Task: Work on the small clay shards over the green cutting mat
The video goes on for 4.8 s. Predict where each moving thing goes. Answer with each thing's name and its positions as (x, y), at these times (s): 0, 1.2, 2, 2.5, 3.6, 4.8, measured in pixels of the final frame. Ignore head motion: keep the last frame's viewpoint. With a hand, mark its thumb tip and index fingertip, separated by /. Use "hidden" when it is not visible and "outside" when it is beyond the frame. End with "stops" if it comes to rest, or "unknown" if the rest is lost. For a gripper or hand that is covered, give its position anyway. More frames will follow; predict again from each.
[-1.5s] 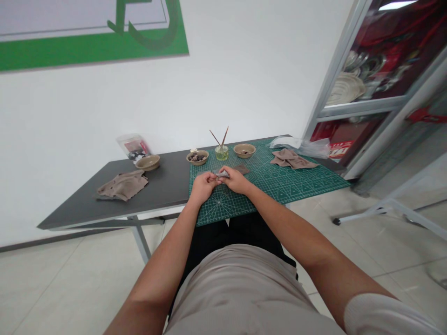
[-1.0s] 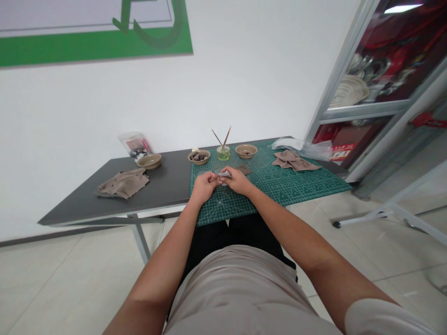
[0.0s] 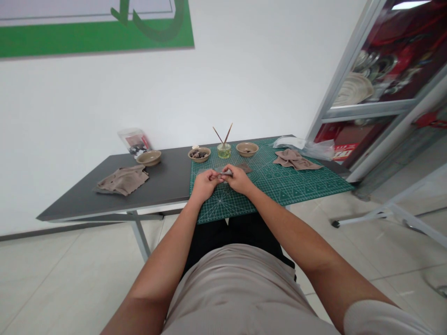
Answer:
small gray sandpaper piece: (226, 173) (226, 174) (224, 173) (218, 175) stops
right hand: (222, 177)/(223, 175) (223, 175)/(224, 174) (223, 173)/(220, 170) (222, 178)/(213, 171) stops

